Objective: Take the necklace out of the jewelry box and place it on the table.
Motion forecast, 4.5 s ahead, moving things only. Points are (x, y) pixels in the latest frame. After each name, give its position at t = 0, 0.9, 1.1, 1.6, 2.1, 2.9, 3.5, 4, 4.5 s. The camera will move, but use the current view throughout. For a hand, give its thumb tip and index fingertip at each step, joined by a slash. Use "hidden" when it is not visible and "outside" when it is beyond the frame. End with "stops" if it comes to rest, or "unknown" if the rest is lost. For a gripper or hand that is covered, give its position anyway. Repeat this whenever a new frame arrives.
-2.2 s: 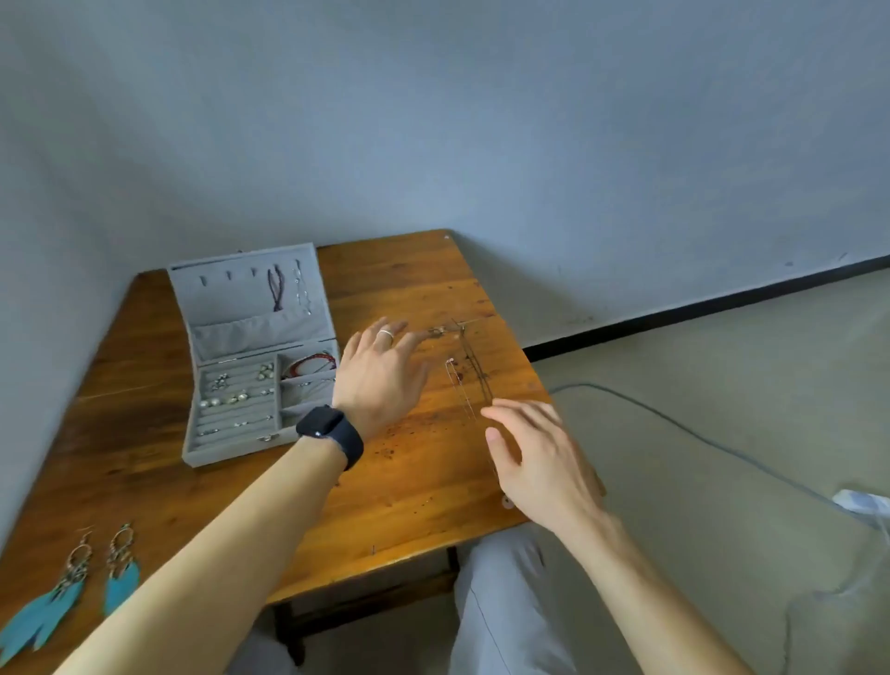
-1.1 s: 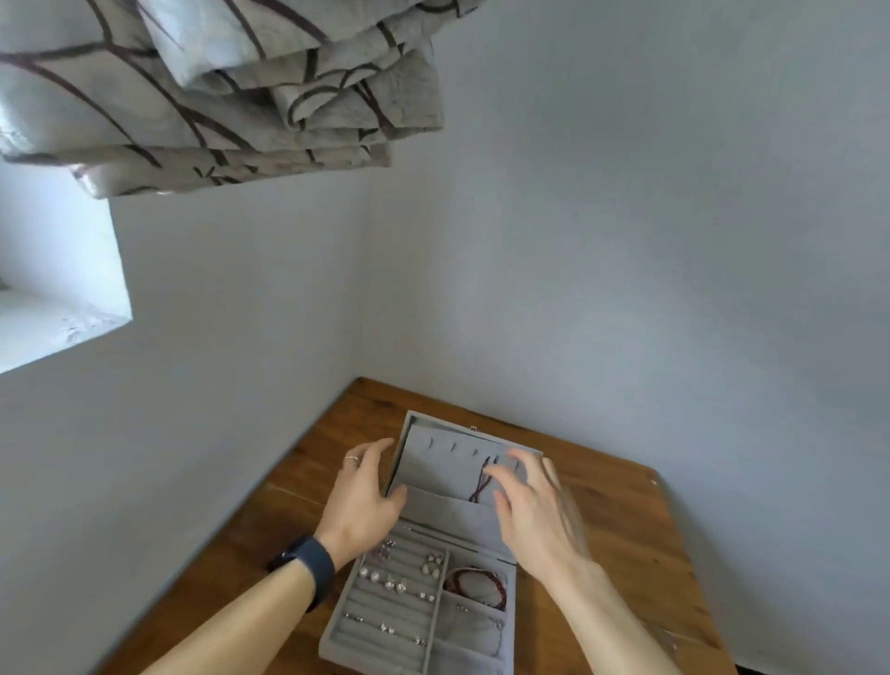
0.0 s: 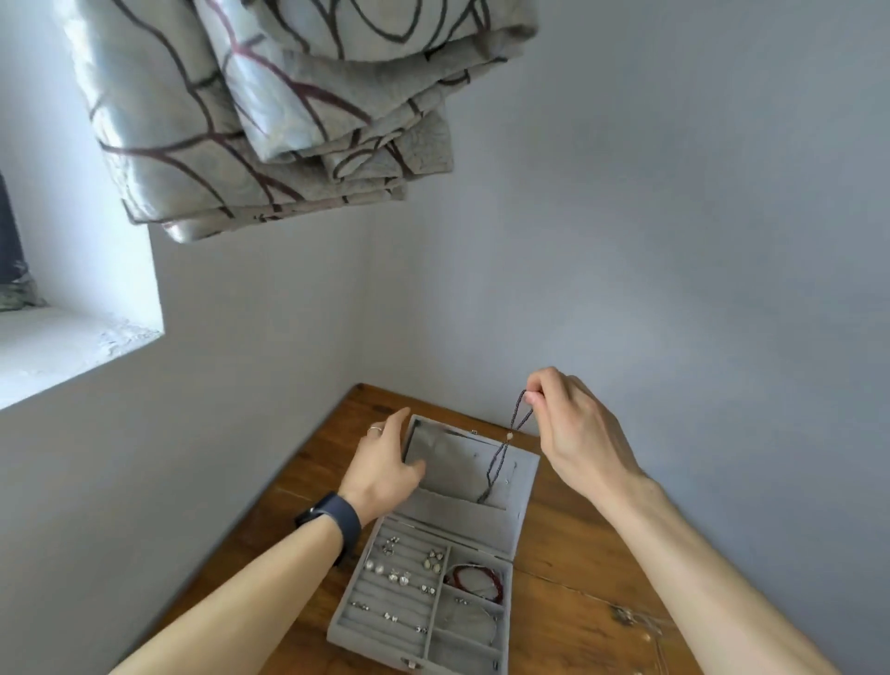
dark red cord necklace: (503, 448) outside outside outside outside outside outside outside outside
left hand: (423, 461)/(404, 406) (566, 574)/(554, 602) (527, 639)/(516, 657) (559, 631)/(543, 665) (496, 578)/(486, 612) (624, 666)/(595, 661) outside outside outside
right hand: (535, 393)/(537, 396) (576, 609)/(567, 599) (572, 655)/(557, 647) outside outside outside outside outside outside

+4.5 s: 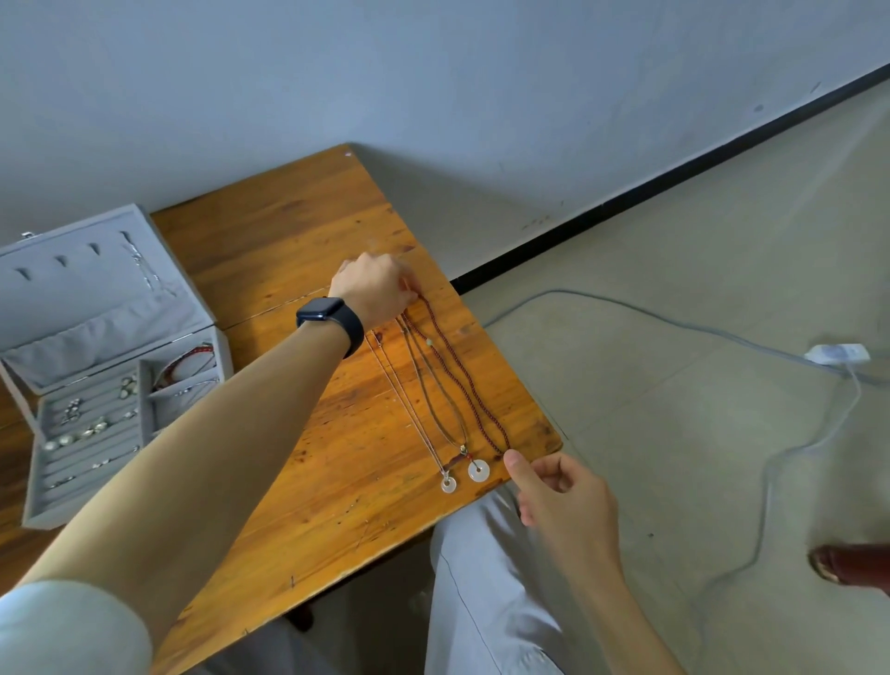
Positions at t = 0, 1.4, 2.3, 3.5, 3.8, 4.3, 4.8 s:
dark red cord necklace: (462, 373) (503, 312) stops
thin silver pendant necklace: (145, 266) (145, 266) (141, 273) (70, 233) (41, 216) outside outside
left hand: (411, 290)/(418, 290) (50, 374)/outside (3, 345)/outside outside (14, 262)/outside outside outside
right hand: (511, 453)/(524, 489) (160, 308)/(151, 281) (134, 247)/(125, 246) outside outside outside outside

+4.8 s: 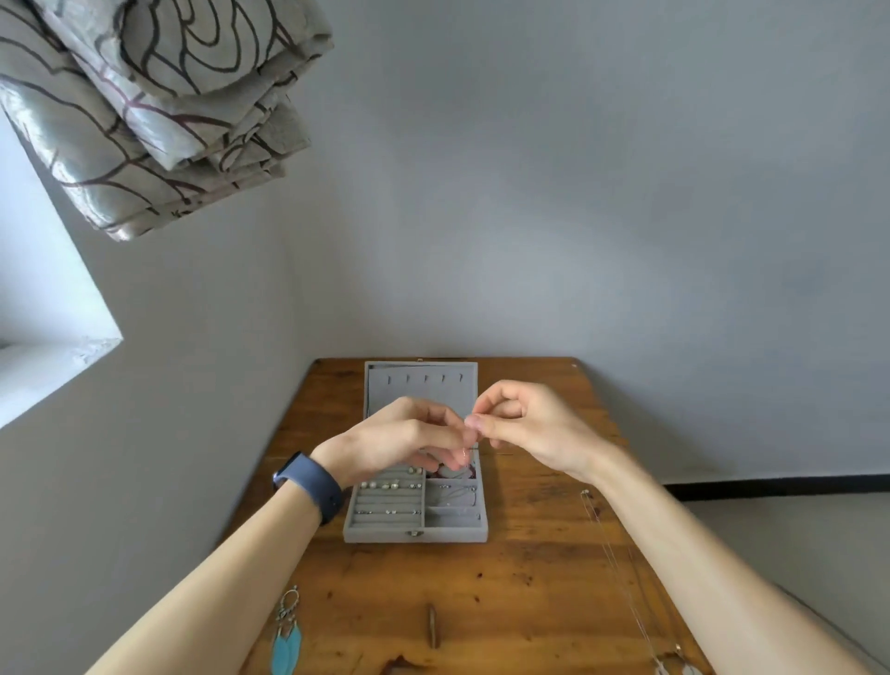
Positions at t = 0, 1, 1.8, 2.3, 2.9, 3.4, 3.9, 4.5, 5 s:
thin silver pendant necklace: (472, 424) (489, 528) (478, 582) (480, 584) (483, 586) (499, 581) (489, 576) (581, 574) (730, 619)
left hand: (478, 433)/(470, 450) (448, 451)/(464, 458) (446, 485)/(448, 486) (458, 496)/(480, 488) (446, 491)/(459, 487) (446, 501)/(450, 507) (449, 488)/(463, 494) (527, 491)/(525, 502) (689, 533)/(679, 535)
right hand: (466, 422)/(473, 419) (517, 570)/(519, 592) (490, 636)/(489, 608) (502, 667)/(486, 638) (510, 657)/(498, 641) (553, 630)/(548, 648) (522, 645)/(501, 616) (621, 652)/(620, 632) outside

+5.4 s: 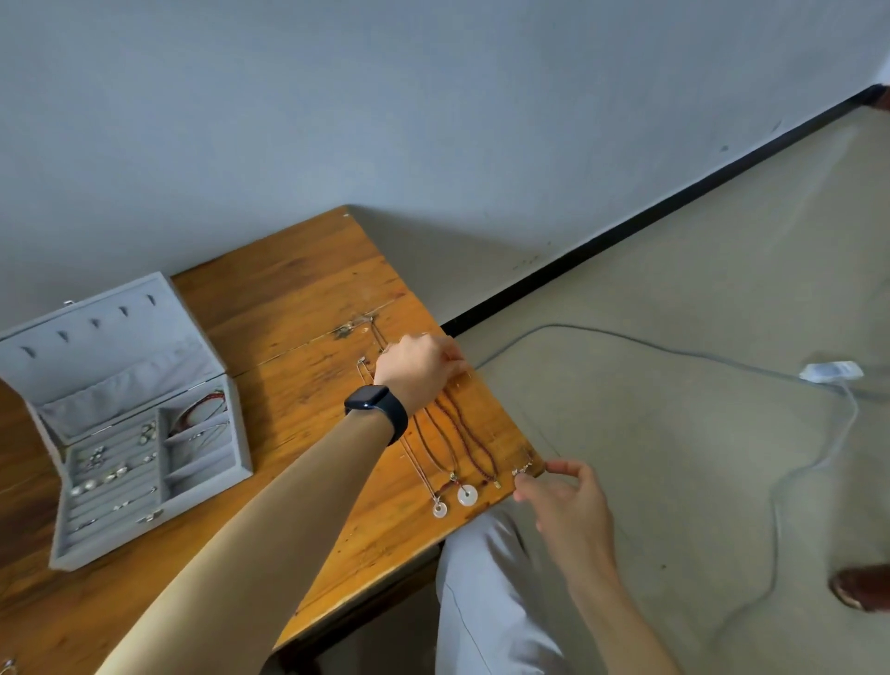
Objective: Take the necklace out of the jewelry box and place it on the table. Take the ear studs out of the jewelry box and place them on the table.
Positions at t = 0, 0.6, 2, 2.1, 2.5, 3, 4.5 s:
thin silver pendant necklace: (494, 422) (491, 418) (417, 441) stops
silver ring dangle earring: hidden hidden hidden (60, 473) (60, 473) (63, 469) (59, 667)
silver ring dangle earring: hidden hidden hidden (85, 461) (85, 461) (94, 457) (182, 619)
left hand: (466, 358)/(459, 359) (458, 349)/(455, 353) (58, 511)/(48, 474) (56, 493)/(52, 458) (55, 479)/(64, 436) (60, 470)/(79, 437) (67, 636)/(66, 619)
right hand: (513, 480)/(544, 468) (512, 477)/(539, 463) (137, 477)/(125, 453) (121, 464)/(110, 443) (87, 447)/(86, 440) (90, 449)/(93, 444) (182, 609)/(167, 602)

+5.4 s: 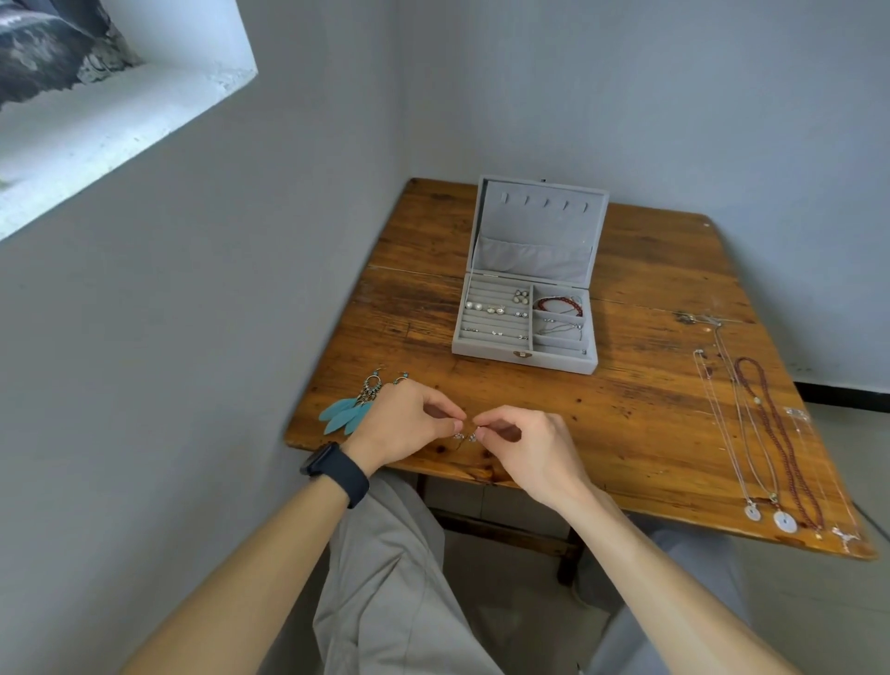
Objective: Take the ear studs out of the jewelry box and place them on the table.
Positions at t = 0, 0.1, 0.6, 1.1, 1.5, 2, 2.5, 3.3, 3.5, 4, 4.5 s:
silver ring dangle earring: (460, 437) (460, 428) (467, 397) stops
silver ring dangle earring: (473, 438) (475, 430) (478, 399) stops
pearl drop earring: (517, 296) (517, 296) (517, 296) (517, 296) (517, 296) (517, 296) (518, 285) (514, 287) (512, 322) (501, 412) (501, 406)
pearl drop earring: (526, 298) (526, 298) (526, 298) (526, 298) (526, 298) (526, 298) (527, 287) (546, 293) (550, 337) (521, 420) (522, 408)
left hand: (463, 421)/(467, 413) (466, 411)/(469, 403) (473, 381)/(476, 374) (478, 379)/(479, 372) (463, 363)/(468, 353) (474, 305)/(480, 288) (515, 278)/(514, 273) (513, 280)/(515, 278) (514, 316)/(514, 315) (507, 394)/(509, 395) (509, 385)/(507, 388)
right hand: (478, 429)/(472, 418) (479, 420)/(473, 409) (482, 390)/(477, 378) (487, 386)/(483, 371) (503, 398)/(497, 382) (520, 327)/(511, 311) (525, 290)/(519, 287) (551, 288)/(548, 284) (556, 332)/(554, 328) (527, 413)/(523, 409) (525, 395)/(519, 393)

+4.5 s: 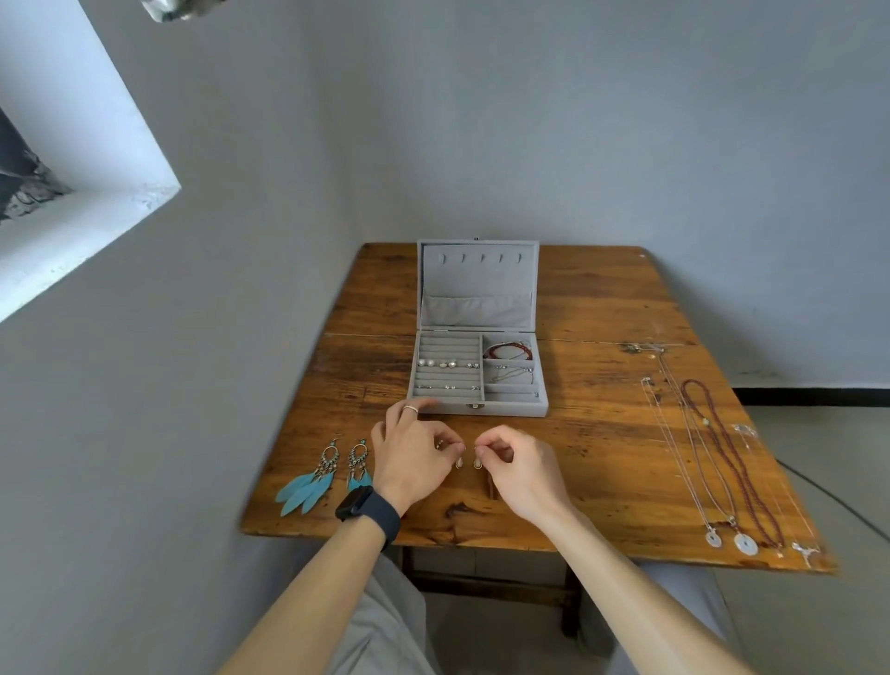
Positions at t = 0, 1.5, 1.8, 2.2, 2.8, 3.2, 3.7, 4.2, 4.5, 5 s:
small pearl ear stud: (423, 362) (423, 362) (423, 362) (423, 362) (423, 362) (422, 361) (422, 360) (494, 449) (496, 462) (500, 464)
small pearl ear stud: (431, 363) (431, 363) (431, 363) (431, 363) (431, 363) (431, 360) (441, 357) (527, 464) (514, 467) (510, 464)
left hand: (463, 440)/(462, 442) (465, 457)/(467, 455) (461, 462)/(467, 455) (449, 453)/(458, 431) (412, 374)/(416, 347) (418, 355)/(421, 346) (422, 354)/(422, 352) (494, 447)/(491, 438) (493, 460)/(491, 455) (495, 460)/(499, 450)
right hand: (480, 448)/(474, 446) (487, 471)/(483, 453) (485, 474)/(482, 456) (489, 470)/(484, 449) (458, 378)/(453, 361) (431, 359)/(427, 347) (441, 354)/(439, 348) (525, 476)/(523, 465) (513, 476)/(514, 467) (507, 468)/(512, 460)

